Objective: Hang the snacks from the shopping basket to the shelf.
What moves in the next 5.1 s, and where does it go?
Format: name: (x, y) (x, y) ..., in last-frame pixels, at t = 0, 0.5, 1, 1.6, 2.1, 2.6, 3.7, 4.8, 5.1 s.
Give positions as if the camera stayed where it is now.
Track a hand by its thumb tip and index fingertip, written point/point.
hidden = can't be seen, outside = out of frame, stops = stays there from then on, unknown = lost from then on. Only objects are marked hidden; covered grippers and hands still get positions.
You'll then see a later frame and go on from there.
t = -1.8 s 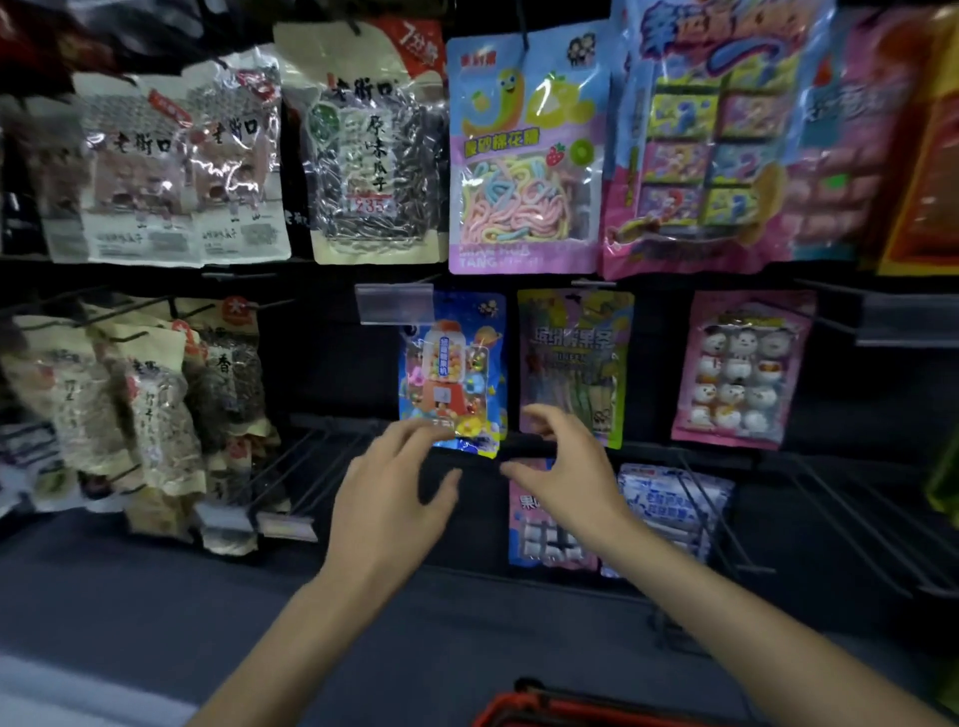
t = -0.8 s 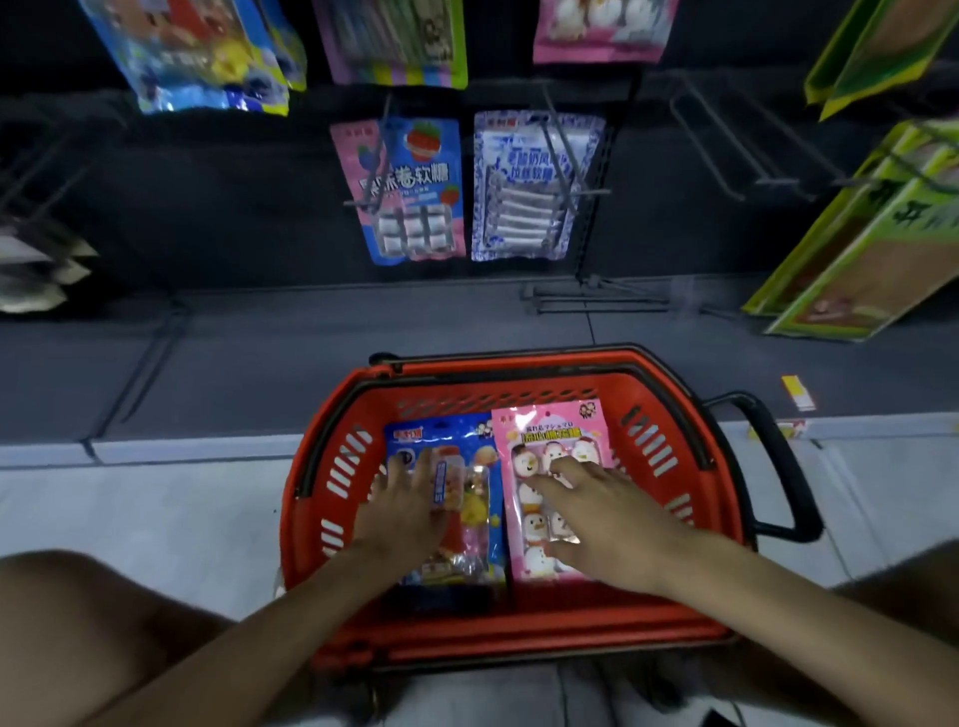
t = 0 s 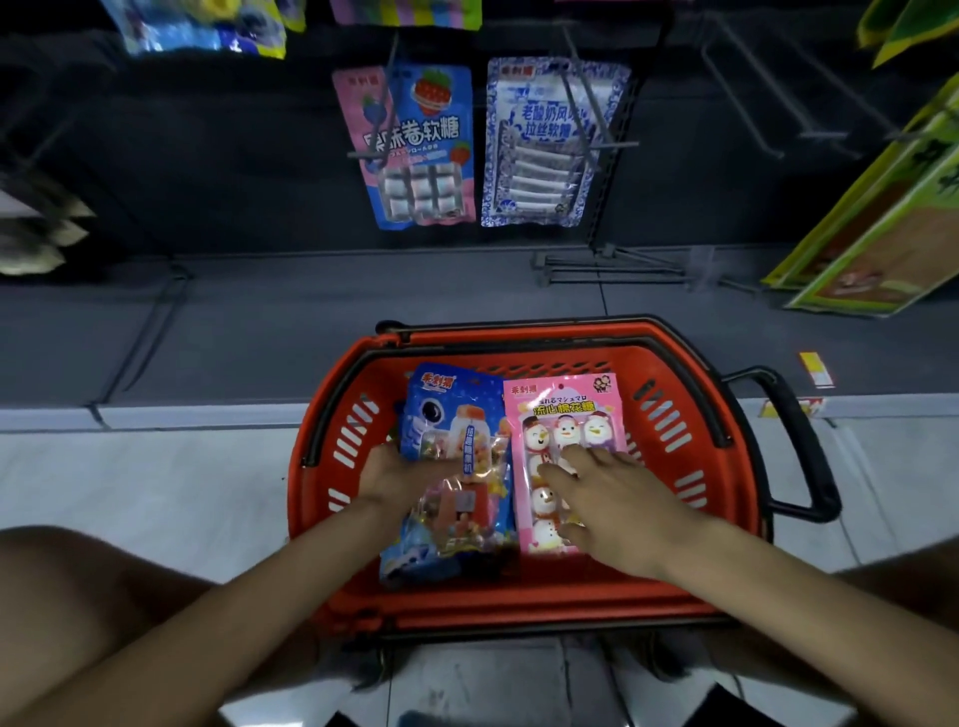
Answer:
blue gumball-machine candy pack: (454, 472) (448, 421) (437, 359) (248, 230) (143, 68) outside outside outside outside
left hand: (464, 469)/(442, 457) (446, 430)/(420, 401) (404, 377)/(398, 359) (176, 243)/(108, 207) outside unknown
right hand: (558, 519)/(539, 462) (494, 491)/(503, 437) (477, 385)/(485, 391) (266, 232)/(313, 177) (150, 54)/(172, 16) outside outside outside outside

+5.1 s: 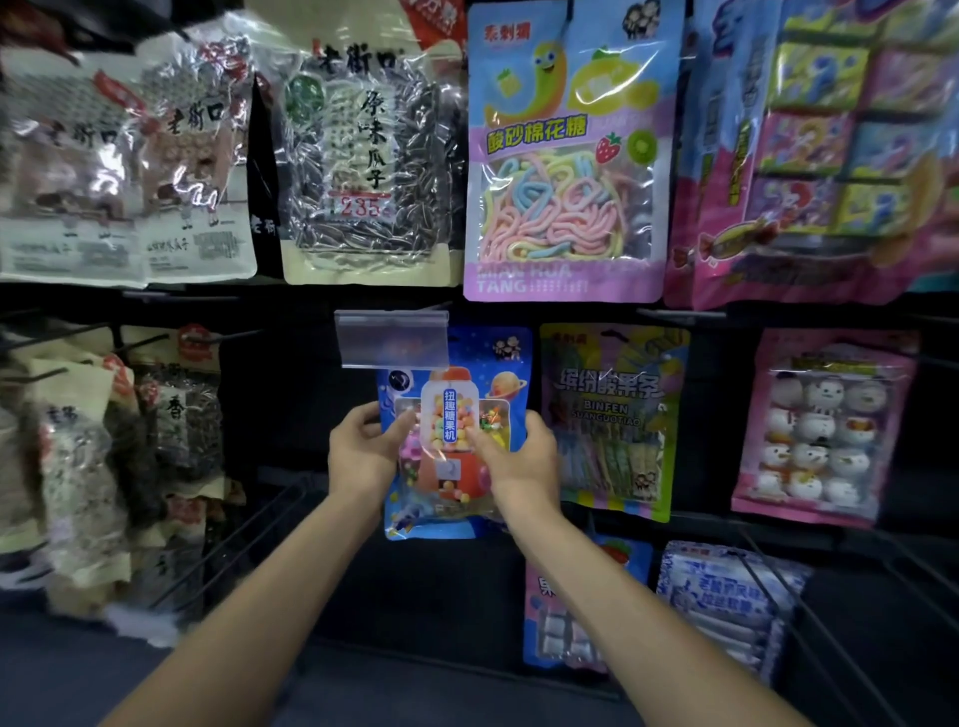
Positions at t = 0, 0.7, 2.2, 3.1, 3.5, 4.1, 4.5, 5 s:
blue gumball-machine candy pack: (453, 435) (451, 430) (476, 514) stops
left hand: (410, 410)/(396, 407) (401, 425)/(368, 416) outside outside outside outside outside outside
right hand: (472, 420)/(501, 420) (465, 448)/(507, 418) outside outside outside outside outside outside

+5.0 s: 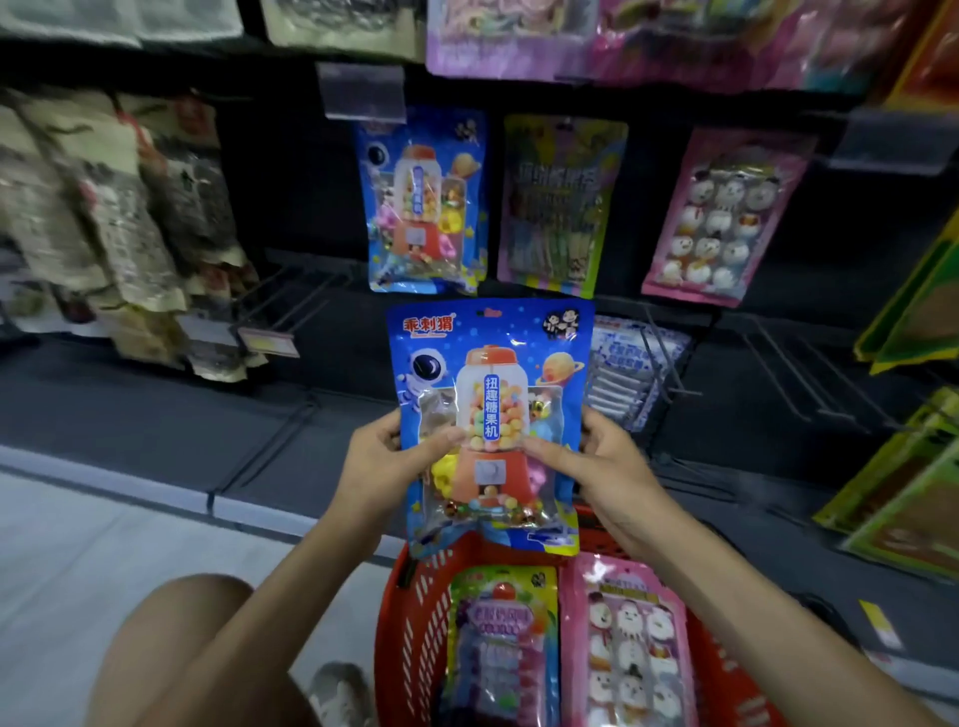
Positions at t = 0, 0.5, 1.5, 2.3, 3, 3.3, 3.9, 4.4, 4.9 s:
blue gumball-machine candy pack: (490, 427) (462, 336) (396, 240) (396, 238) (415, 224) (421, 222) (419, 222) (418, 221) (407, 243)
clear plastic price tag holder: (361, 91) (361, 91) (358, 57) (359, 54) (367, 98) stops
left hand: (456, 435)/(451, 423) (321, 222)/(320, 215) (320, 48)/(333, 47) (320, 56)/(317, 44) (363, 209)/(358, 195) (369, 201)/(368, 188) (377, 198)/(352, 175) (381, 218)/(339, 190) (385, 283)/(368, 243)
right hand: (528, 446)/(535, 413) (488, 336)/(493, 316) (418, 240)/(426, 230) (416, 236)/(427, 223) (429, 223)/(460, 210) (431, 214)/(460, 209) (425, 219)/(463, 208) (434, 232)/(465, 216) (462, 278)/(485, 246)

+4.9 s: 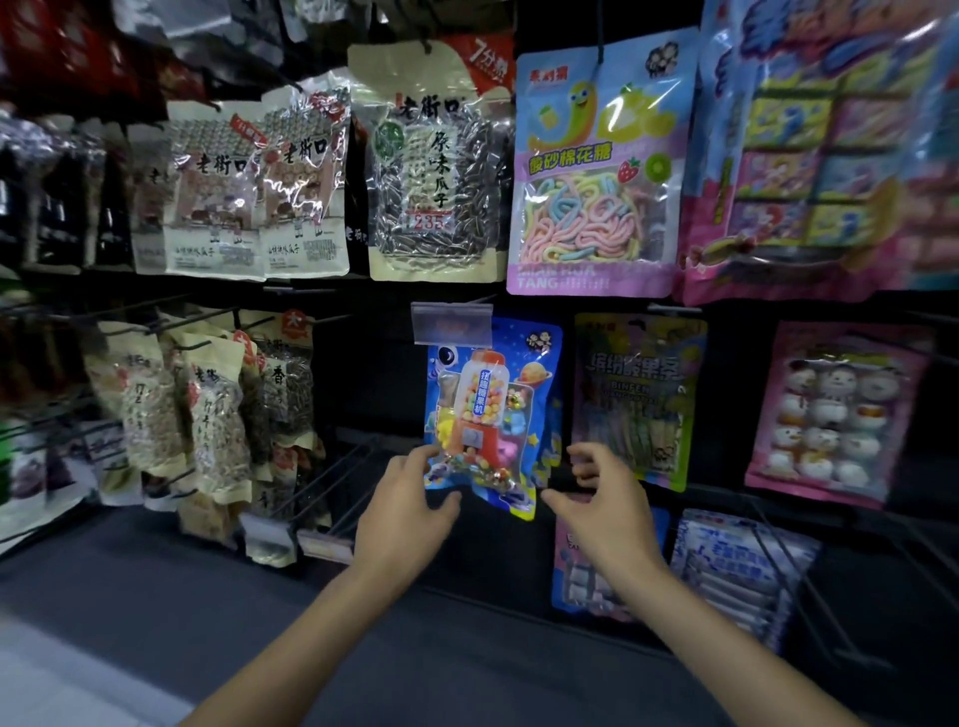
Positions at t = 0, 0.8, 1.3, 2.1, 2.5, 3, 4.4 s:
left hand: (456, 491)/(440, 446) outside outside outside outside outside outside
right hand: (541, 487)/(565, 449) outside outside outside outside outside outside

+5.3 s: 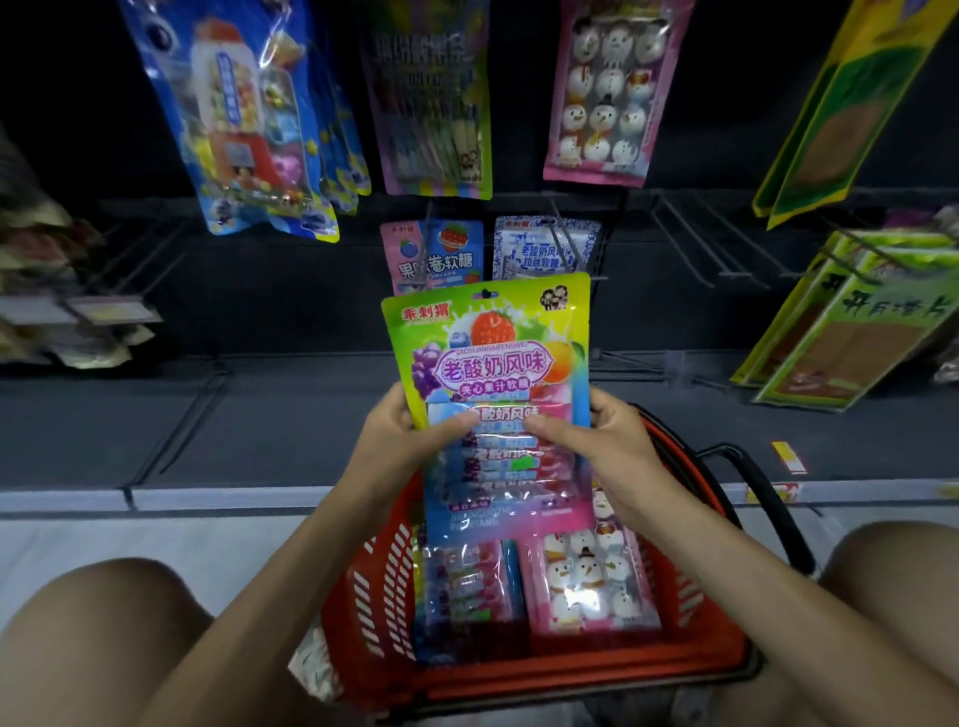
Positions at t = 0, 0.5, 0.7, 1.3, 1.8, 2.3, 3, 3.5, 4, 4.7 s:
green and pink yogurt gummy pack: (498, 408) (480, 342) (477, 291) (441, 130) (395, 92) (403, 107) (418, 96) (424, 86) stops
left hand: (477, 421)/(458, 387) (472, 389)/(449, 363) (435, 327)/(416, 304) (343, 4)/outside (373, 129)/(344, 114) (378, 149)/(342, 129) (390, 128)/(345, 100) (399, 121)/(360, 86) (401, 122)/(362, 93) (400, 118)/(354, 88)
right hand: (525, 430)/(538, 411) (514, 369)/(525, 352) (509, 320)/(529, 314) (488, 184)/(498, 167) (445, 147)/(457, 134) (445, 146)/(461, 135) (449, 122)/(485, 131) (445, 106)/(480, 119) (436, 105)/(472, 118) (460, 121)/(497, 103)

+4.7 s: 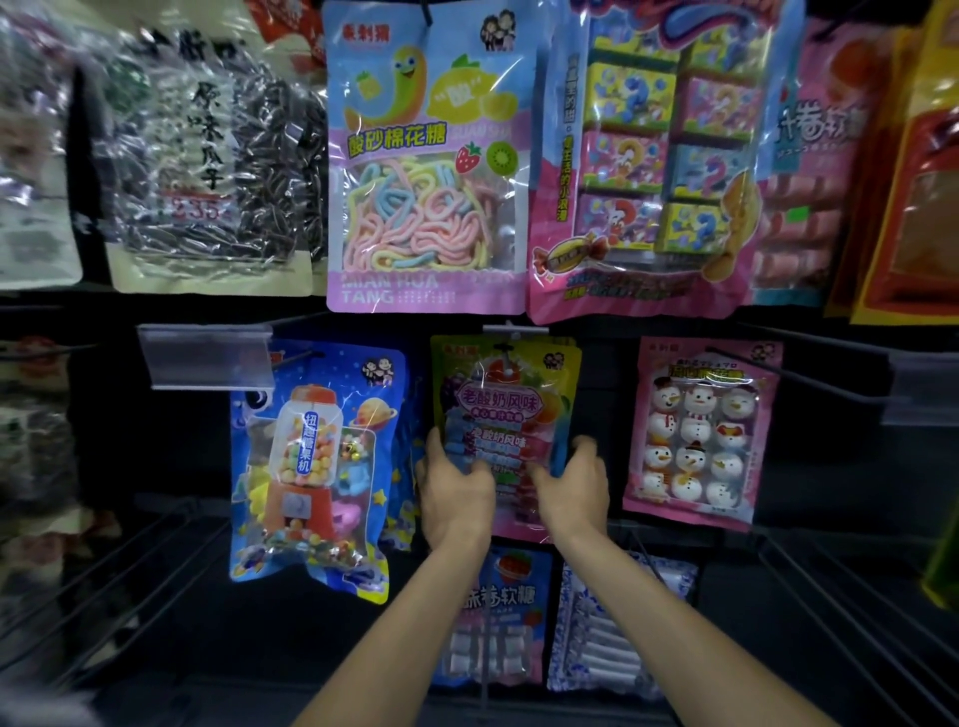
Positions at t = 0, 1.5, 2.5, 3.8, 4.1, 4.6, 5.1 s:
green and pink yogurt gummy pack: (502, 435) (503, 436) (525, 488) stops
left hand: (474, 455)/(429, 423) (488, 494)/(461, 452) outside outside outside outside outside
right hand: (536, 457)/(574, 439) (560, 457)/(581, 444) outside outside outside outside outside

